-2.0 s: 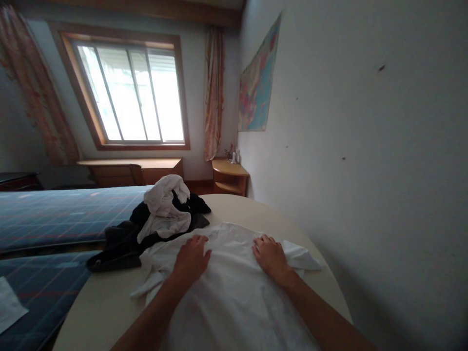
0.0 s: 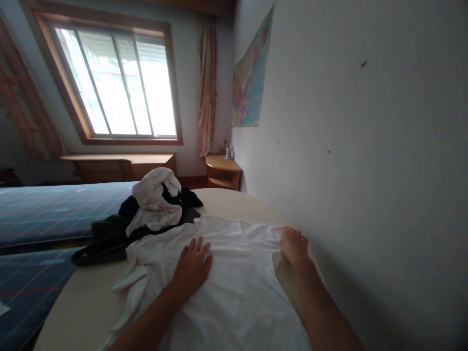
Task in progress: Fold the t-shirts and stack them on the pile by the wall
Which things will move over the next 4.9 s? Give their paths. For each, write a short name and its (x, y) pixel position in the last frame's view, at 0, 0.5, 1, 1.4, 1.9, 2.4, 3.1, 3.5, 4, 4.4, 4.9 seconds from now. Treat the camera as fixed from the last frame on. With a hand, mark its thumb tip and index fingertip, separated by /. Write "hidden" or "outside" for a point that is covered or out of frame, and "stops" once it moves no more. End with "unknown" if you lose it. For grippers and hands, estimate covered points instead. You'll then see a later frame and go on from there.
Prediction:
white t-shirt: (227, 288) (226, 287) (226, 287) (227, 287) (226, 288) (227, 288) (225, 288) (224, 288) (217, 290) stops
left hand: (208, 256)/(209, 245) (210, 258)/(211, 243) (212, 257)/(212, 245) (212, 260)/(213, 244) (211, 256)/(211, 243) (212, 257)/(210, 242) (212, 258)/(211, 242) (211, 258)/(211, 242) (211, 257)/(210, 242) (210, 256)/(211, 242) (211, 249)/(213, 236)
right hand: (283, 235)/(276, 231) (245, 244)/(254, 233) (248, 241)/(251, 230) (261, 235)/(265, 225) (263, 233)/(270, 226) (266, 233)/(276, 226) (247, 238)/(243, 222) (247, 251)/(253, 242) (239, 248)/(237, 237) (230, 274)/(237, 264) (231, 278)/(223, 274)

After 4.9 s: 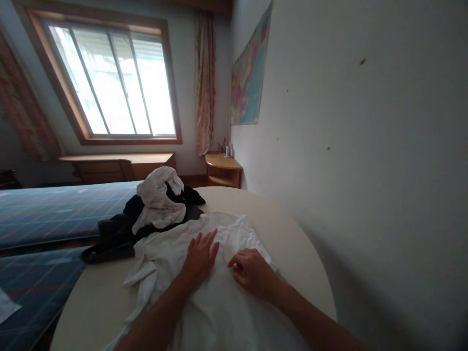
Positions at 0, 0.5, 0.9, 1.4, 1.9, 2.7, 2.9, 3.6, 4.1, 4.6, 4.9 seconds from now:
white t-shirt: (221, 285) (221, 285) (220, 284) (222, 282) (233, 281) (232, 286) (229, 283) (220, 268) (222, 258) (226, 254) (227, 258)
left hand: (216, 245)/(217, 232) (214, 247)/(221, 243) (213, 245)/(217, 242) (220, 248)/(223, 241) (243, 250)/(245, 238) (219, 246)/(220, 237) (196, 229)/(197, 223) (195, 221)/(196, 221) (201, 209)/(205, 212) (220, 224)/(216, 215) (219, 226)/(217, 218)
right hand: (237, 272)/(229, 267) (235, 268)/(232, 269) (231, 242)/(234, 229) (227, 240)/(234, 227) (248, 234)/(253, 223) (252, 248)/(260, 234) (251, 245)/(259, 234) (230, 223)/(230, 218) (230, 216)/(236, 209) (231, 209)/(234, 203) (232, 212)/(236, 208)

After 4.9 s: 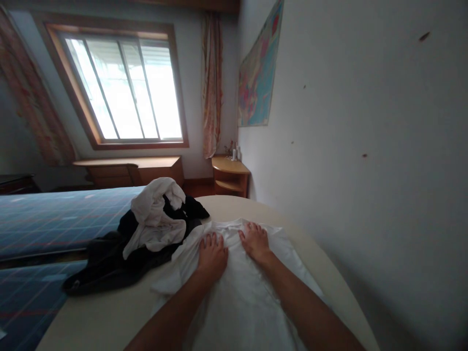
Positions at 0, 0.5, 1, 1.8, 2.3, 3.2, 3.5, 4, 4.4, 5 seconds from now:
white t-shirt: (233, 291) (235, 290) (244, 302) (244, 299) (242, 303) (237, 308) (233, 308) (235, 311) (228, 310) (227, 297)
left hand: (224, 249)/(222, 236) (233, 243)/(225, 231) (248, 267)/(250, 251) (247, 268)/(252, 255) (247, 268)/(252, 255) (242, 257)/(248, 243) (244, 256)/(251, 244) (239, 240)/(244, 238) (239, 247)/(238, 237) (229, 233)/(228, 226)
right hand: (240, 230)/(244, 224) (237, 228)/(242, 220) (262, 248)/(266, 235) (271, 240)/(275, 231) (290, 253)/(295, 254) (275, 283)/(256, 256) (272, 312)/(255, 276) (268, 311)/(259, 290) (248, 339)/(237, 326) (248, 300)/(239, 295)

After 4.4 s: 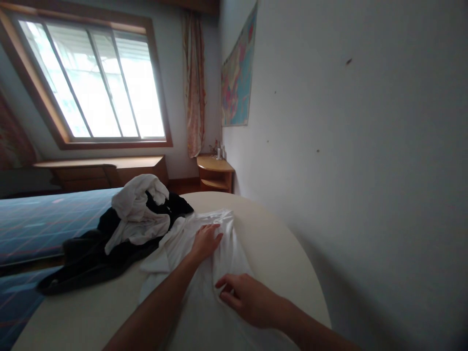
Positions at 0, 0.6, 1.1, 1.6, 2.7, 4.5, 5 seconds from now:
white t-shirt: (210, 285) (210, 276) (210, 267) (213, 266) (206, 278) (220, 272) (220, 275)
left hand: (220, 234)/(220, 226) (212, 224)/(211, 217) (225, 215)/(229, 213) (227, 215)/(232, 209) (221, 217)/(218, 216) unknown
right hand: (224, 299)/(215, 293) (226, 273)/(219, 271) (226, 274)/(219, 270) (242, 247)/(240, 241) (234, 276)/(224, 270) (266, 242)/(265, 245) (272, 242)/(272, 240)

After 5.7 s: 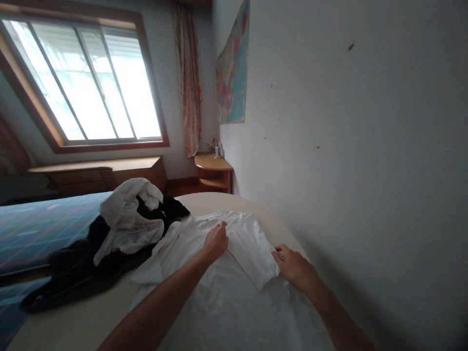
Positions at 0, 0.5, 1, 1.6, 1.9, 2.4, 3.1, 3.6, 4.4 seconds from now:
white t-shirt: (221, 287) (220, 287) (219, 287) (221, 286) (220, 285) (214, 287) (212, 286) (205, 288) (203, 285)
left hand: (224, 238)/(228, 227) (220, 237)/(223, 227) (222, 230)/(225, 223) (241, 253)/(246, 240) (247, 242)/(248, 235) (248, 234)/(249, 224) (240, 233)/(248, 232) (218, 230)/(219, 222) (218, 227)/(220, 216)
right hand: (274, 252)/(275, 253) (259, 261)/(255, 252) (258, 271)/(253, 273) (258, 259)/(256, 250) (275, 254)/(277, 257) (257, 281)/(241, 270) (262, 290)/(254, 285) (233, 301)/(221, 293) (224, 305)/(213, 299)

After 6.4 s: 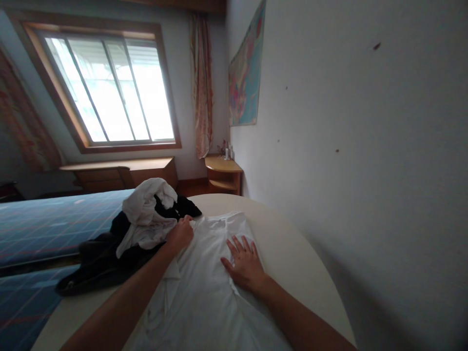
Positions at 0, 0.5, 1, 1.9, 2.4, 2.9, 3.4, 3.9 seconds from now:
white t-shirt: (212, 287) (217, 276) (219, 263) (228, 282) (230, 301) (226, 304) (221, 301) (218, 307)
left hand: (188, 228)/(192, 222) (195, 213)/(200, 214) (197, 209)/(204, 200) (229, 254)/(229, 241) (232, 271)/(235, 244) (233, 274)/(243, 257) (223, 266)/(233, 255) (221, 274)/(231, 266)

